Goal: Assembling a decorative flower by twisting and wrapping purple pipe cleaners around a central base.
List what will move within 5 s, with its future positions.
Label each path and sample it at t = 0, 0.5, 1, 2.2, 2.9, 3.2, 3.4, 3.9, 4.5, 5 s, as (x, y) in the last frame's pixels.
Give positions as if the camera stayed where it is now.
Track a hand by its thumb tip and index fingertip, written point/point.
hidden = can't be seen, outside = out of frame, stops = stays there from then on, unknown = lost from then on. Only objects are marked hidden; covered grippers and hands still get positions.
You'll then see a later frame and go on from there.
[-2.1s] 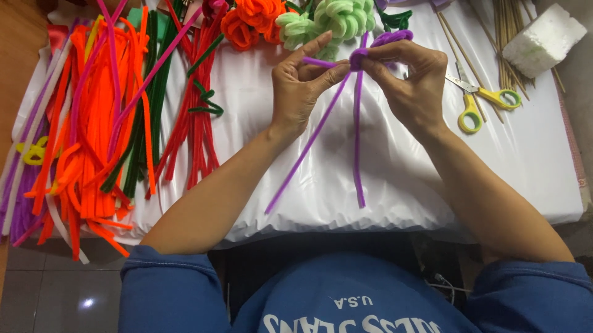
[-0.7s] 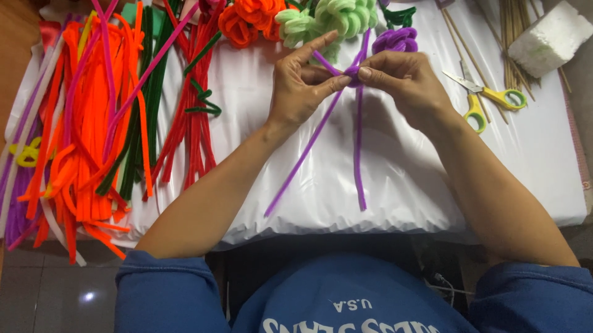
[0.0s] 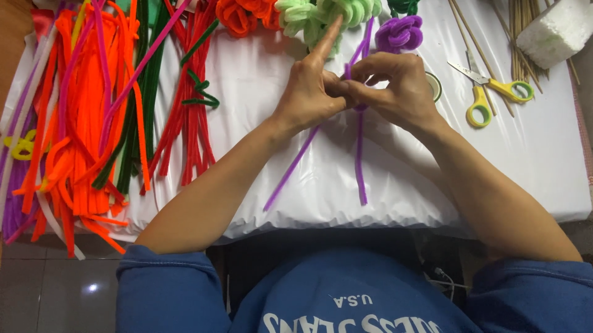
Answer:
coiled purple pipe cleaner: (355, 93) (358, 94) (363, 61) (359, 59) (360, 68) (357, 67) (358, 77) (354, 69) (356, 76) (357, 77)
left hand: (349, 101)/(340, 15) (357, 98)/(361, 49) (360, 70)/(363, 52) (359, 70)/(355, 34) (361, 76)/(356, 37) (356, 76)/(353, 44) (359, 85)/(355, 48) (352, 63)/(355, 62) (357, 70)/(357, 70) (358, 70)/(358, 71)
right hand: (338, 85)/(346, 81) (356, 94)/(359, 85) (363, 58)/(378, 50) (366, 64)/(361, 52) (361, 77)/(358, 65) (358, 76)/(357, 53) (358, 76)/(358, 60) (370, 52)/(373, 28) (355, 58)/(366, 57) (359, 54)/(367, 56)

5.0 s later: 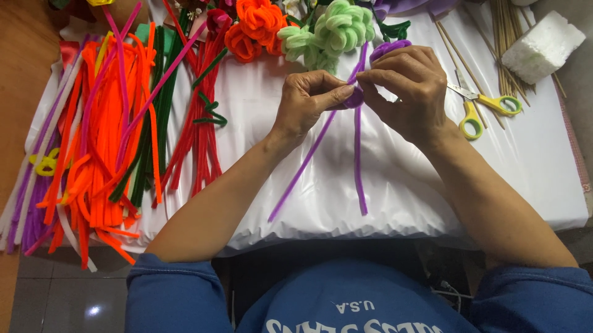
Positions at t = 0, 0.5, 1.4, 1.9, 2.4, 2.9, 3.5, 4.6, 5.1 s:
coiled purple pipe cleaner: (353, 95) (352, 88) (353, 87) (353, 89) (353, 86) (355, 91) (356, 87) (350, 78) (346, 75)
left hand: (354, 89)/(354, 89) (352, 85)/(350, 84) (350, 85)/(357, 83) (347, 87)/(357, 87) (347, 83)/(356, 82) (351, 89)/(359, 94) (351, 89)/(361, 88) (347, 73)/(351, 75) (345, 67)/(345, 69)
right hand: (355, 75)/(361, 77) (366, 93)/(360, 83) (361, 86)/(359, 80) (360, 87)/(357, 79) (379, 76)/(369, 69) (366, 85)/(364, 76) (364, 83)/(369, 75) (354, 91)/(357, 100) (372, 70)/(377, 70)

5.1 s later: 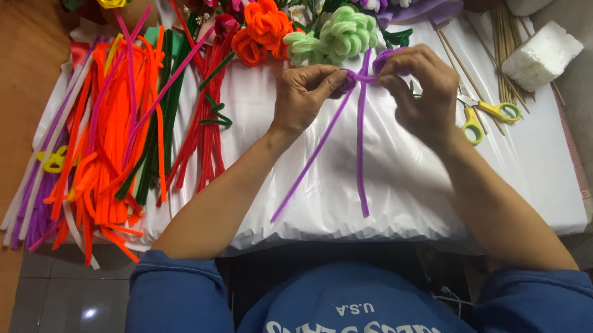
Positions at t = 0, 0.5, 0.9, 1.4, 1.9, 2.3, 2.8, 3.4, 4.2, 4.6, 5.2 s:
coiled purple pipe cleaner: (350, 80) (359, 93) (355, 81) (358, 83) (362, 79) (356, 81) (357, 78) (361, 79) (361, 84) (357, 84) (352, 84)
left hand: (349, 72)/(350, 73) (357, 85)/(357, 88) (352, 83)/(348, 80) (356, 86)/(349, 83) (356, 93)/(357, 76) (350, 89)/(349, 81) (352, 87)/(351, 78) (354, 84)/(358, 74) (357, 91)/(354, 82) (351, 89)/(350, 80) (356, 101)/(354, 78)
right hand: (376, 75)/(380, 75) (355, 94)/(359, 91) (355, 91)/(358, 87) (358, 90)/(359, 81) (364, 85)/(364, 80) (356, 91)/(358, 81) (362, 88)/(361, 80) (366, 83)/(364, 76) (365, 90)/(364, 84) (357, 94)/(362, 79) (360, 90)/(362, 80)

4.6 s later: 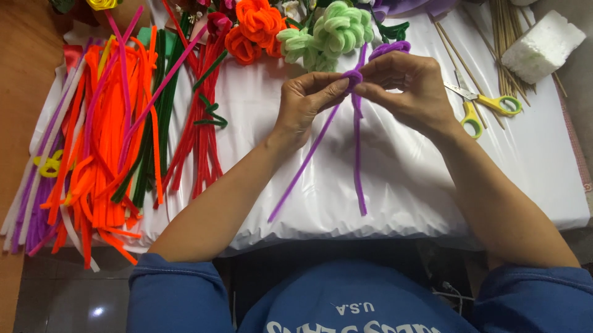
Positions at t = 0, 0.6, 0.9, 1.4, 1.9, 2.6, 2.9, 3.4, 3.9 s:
coiled purple pipe cleaner: (352, 80) (348, 80) (343, 82) (343, 87) (340, 71) (355, 82) (354, 85) (351, 82) (350, 75)
left hand: (346, 86)/(346, 76) (352, 97)/(349, 74) (349, 92)/(348, 79) (352, 94)/(353, 88) (333, 71)/(337, 65) (351, 89)/(353, 83) (353, 83)/(352, 83) (343, 73)/(347, 76) (344, 82)/(341, 64)
right hand: (352, 91)/(357, 75) (355, 86)/(357, 76) (355, 86)/(355, 84) (362, 73)/(362, 79) (360, 83)/(361, 72) (353, 92)/(359, 88) (358, 91)/(360, 84) (358, 80)/(362, 75) (353, 84)/(354, 84)

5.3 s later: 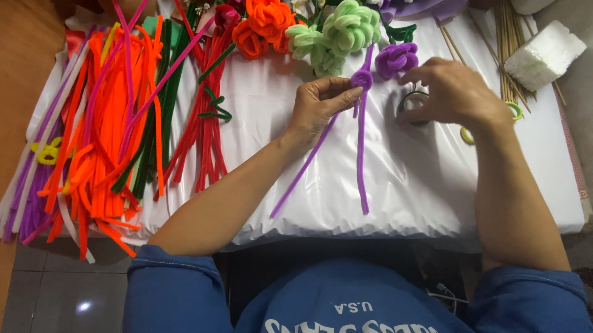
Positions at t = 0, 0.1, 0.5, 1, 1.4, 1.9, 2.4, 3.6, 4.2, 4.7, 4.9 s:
coiled purple pipe cleaner: (361, 81) (361, 81) (361, 80) (374, 92) (385, 102) (384, 105) (380, 103) (399, 91) stops
long purple pipe cleaner: (360, 130) (360, 130) (360, 130) (360, 130) (360, 130) (360, 130) (360, 130) (332, 146) (337, 148) (341, 153) (340, 154)
long purple pipe cleaner: (319, 142) (319, 142) (319, 142) (319, 142) (319, 142) (319, 142) (319, 142) (330, 158) (327, 137) stops
green floral tape roll: (413, 107) (413, 106) (451, 97) (452, 97) (454, 96) stops
left hand: (360, 94)/(358, 84) (358, 95)/(357, 83) (361, 96)/(359, 85) (368, 108)/(367, 95) (361, 107)/(362, 99) (359, 108)/(359, 100) (360, 112)/(359, 102) (352, 83)/(351, 71) (355, 90)/(359, 71) (366, 103)/(368, 87) (364, 99)/(369, 89)
right hand: (403, 126)/(400, 81) (400, 128)/(401, 88) (432, 106)/(451, 90) (374, 96)/(371, 87) (384, 94)/(383, 92) (379, 106)/(385, 97) (378, 90)/(381, 82) (361, 99)/(362, 82) (373, 74)/(369, 72) (380, 67)/(378, 63) (374, 69)/(378, 63)

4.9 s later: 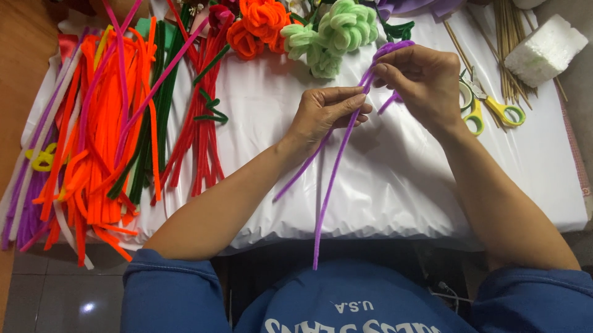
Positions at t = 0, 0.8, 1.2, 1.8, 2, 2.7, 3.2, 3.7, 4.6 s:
long purple pipe cleaner: (339, 155) (299, 130) (275, 100) (274, 92) (271, 93) (270, 74) (281, 87) (283, 91) (247, 45)
left hand: (363, 100)/(367, 89) (358, 98)/(361, 59) (346, 76)/(349, 64) (343, 78)/(345, 68) (342, 76)/(345, 67) (341, 73)/(340, 66) (350, 79)/(350, 76) (351, 86)/(354, 80) (349, 84)/(349, 76)
right hand: (372, 68)/(376, 63) (390, 51)/(395, 47) (374, 66)/(381, 55) (365, 73)/(375, 64) (364, 75)/(371, 68) (361, 83)/(370, 60) (371, 73)/(370, 66) (372, 71)/(372, 70) (359, 80)/(362, 76)

